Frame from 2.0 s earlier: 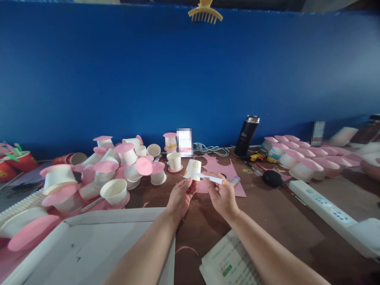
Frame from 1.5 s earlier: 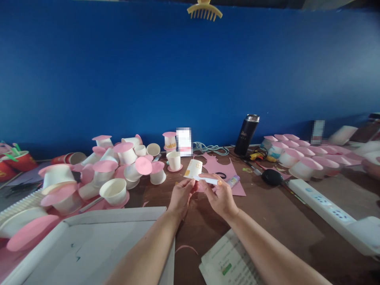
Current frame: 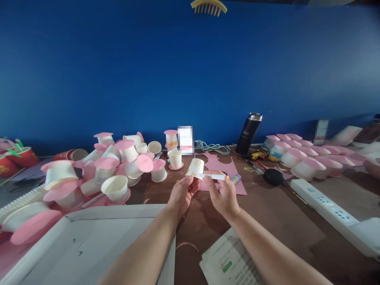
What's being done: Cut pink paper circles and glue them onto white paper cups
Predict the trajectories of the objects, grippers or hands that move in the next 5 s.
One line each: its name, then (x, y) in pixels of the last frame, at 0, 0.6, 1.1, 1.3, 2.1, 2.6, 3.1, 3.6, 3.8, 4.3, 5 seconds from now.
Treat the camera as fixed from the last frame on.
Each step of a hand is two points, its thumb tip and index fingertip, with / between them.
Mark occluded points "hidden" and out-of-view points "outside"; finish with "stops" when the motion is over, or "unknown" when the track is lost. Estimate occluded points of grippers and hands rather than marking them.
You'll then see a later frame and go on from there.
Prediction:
white paper cup with orange markings: (195, 169) (195, 168) (197, 169) (197, 169) (198, 170) (203, 169) (205, 169) (196, 166) stops
left hand: (194, 176)/(194, 176) (195, 176)/(193, 177) (193, 177)/(192, 177) (193, 177)/(193, 177) (191, 178)/(191, 177) (193, 177)/(195, 177) (202, 181)/(204, 180) (194, 177)/(194, 176) stops
right hand: (209, 177)/(205, 174) (209, 177)/(205, 174) (210, 175)/(208, 173) (209, 176)/(206, 173) (209, 176)/(207, 174) (213, 168)/(210, 167) (209, 170)/(213, 166) (211, 176)/(207, 170) stops

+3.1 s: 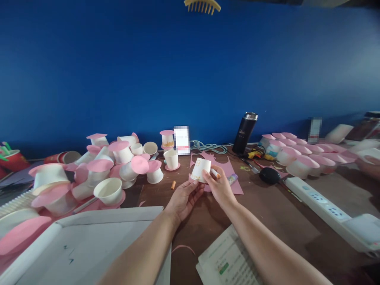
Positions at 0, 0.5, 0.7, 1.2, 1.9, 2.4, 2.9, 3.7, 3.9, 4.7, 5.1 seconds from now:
white paper cup with orange markings: (201, 169) (192, 167) (192, 167) (192, 167) (194, 169) (193, 169) (193, 169) (194, 170) (193, 168) (194, 166) (201, 169)
left hand: (197, 182)/(199, 180) (190, 177)/(190, 177) (190, 177)/(190, 177) (191, 178)/(189, 177) (191, 179)/(191, 178) (189, 179)/(189, 178) (189, 179)/(188, 179) (189, 179)/(189, 178) (188, 179)/(187, 178) (187, 177)/(189, 176) (193, 179)/(194, 179)
right hand: (205, 170)/(209, 166) (207, 177)/(202, 171) (206, 177)/(201, 172) (204, 177)/(200, 173) (205, 176)/(201, 173) (206, 175)/(203, 173) (207, 175)/(204, 173) (207, 176)/(204, 173) (208, 175)/(205, 172) (214, 167)/(211, 163) (207, 169)/(207, 166)

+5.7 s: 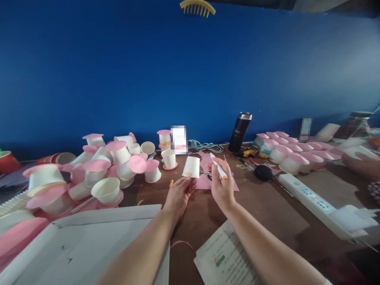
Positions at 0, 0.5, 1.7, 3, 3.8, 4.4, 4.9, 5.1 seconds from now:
white marker with orange end: (219, 168) (208, 174) (210, 172) (210, 171) (209, 172) (207, 175) (212, 170) (210, 173)
right hand: (213, 167)/(211, 161) (202, 175)/(198, 172) (205, 172)/(202, 171) (205, 172)/(202, 172) (203, 169)/(204, 168) (200, 171)/(203, 170) (207, 170)/(203, 166) (205, 173)/(201, 169)

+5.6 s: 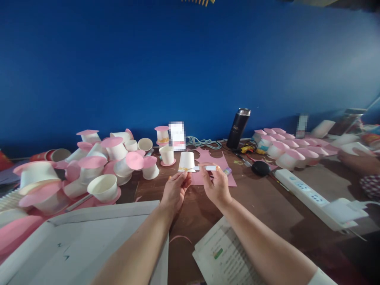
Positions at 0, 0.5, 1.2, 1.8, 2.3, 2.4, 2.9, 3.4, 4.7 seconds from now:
white paper cup with orange markings: (186, 162) (187, 162) (187, 163) (188, 162) (194, 162) (195, 162) (187, 163) stops
right hand: (202, 169)/(199, 167) (203, 169)/(198, 167) (204, 167)/(201, 166) (208, 164)/(204, 161) (199, 164)/(201, 162) (199, 165)/(202, 163) (207, 164)/(205, 158) (200, 171)/(195, 168) (201, 171)/(195, 168)

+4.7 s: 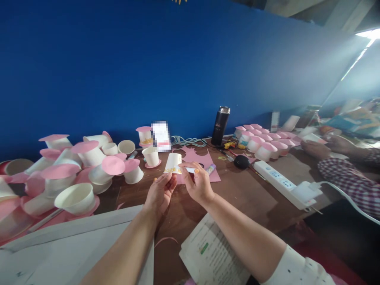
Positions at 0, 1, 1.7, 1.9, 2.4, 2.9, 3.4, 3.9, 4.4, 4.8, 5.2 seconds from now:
white marker with orange end: (189, 169) (193, 161) (194, 162) (193, 161) (190, 163) (187, 166) (188, 163) (193, 163) (191, 166) stops
left hand: (171, 174)/(170, 173) (178, 174)/(177, 173) (176, 173)/(179, 173) (168, 170)/(176, 172) (163, 169)/(174, 171) (166, 172)/(170, 171) (166, 172)/(169, 170) (165, 171)/(165, 171) (168, 172)/(168, 170) stops
right hand: (184, 170)/(178, 167) (185, 161)/(190, 156) (187, 161)/(189, 158) (186, 161)/(188, 158) (181, 165)/(184, 160) (178, 168)/(180, 162) (181, 164)/(185, 159) (191, 165)/(187, 158) (186, 168)/(182, 162) stops

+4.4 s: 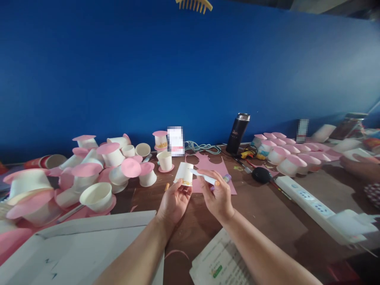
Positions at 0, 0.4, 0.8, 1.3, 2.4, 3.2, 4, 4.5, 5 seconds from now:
white marker with orange end: (206, 177) (206, 178) (207, 179) (208, 183) (208, 182) (209, 183) (208, 184) (214, 182) (209, 181)
left hand: (182, 180)/(181, 177) (182, 180)/(182, 178) (183, 180)/(182, 178) (183, 179)/(183, 177) (182, 180)/(182, 179) (183, 181)/(183, 181) (184, 181)/(182, 181) (192, 189)/(187, 192) (182, 179)/(181, 178)
right hand: (201, 179)/(197, 172) (201, 179)/(197, 173) (202, 180)/(198, 173) (201, 181)/(203, 179) (201, 178)/(197, 175) (201, 178)/(196, 175) (200, 179)/(195, 176) (206, 177)/(202, 169) (203, 178)/(199, 173)

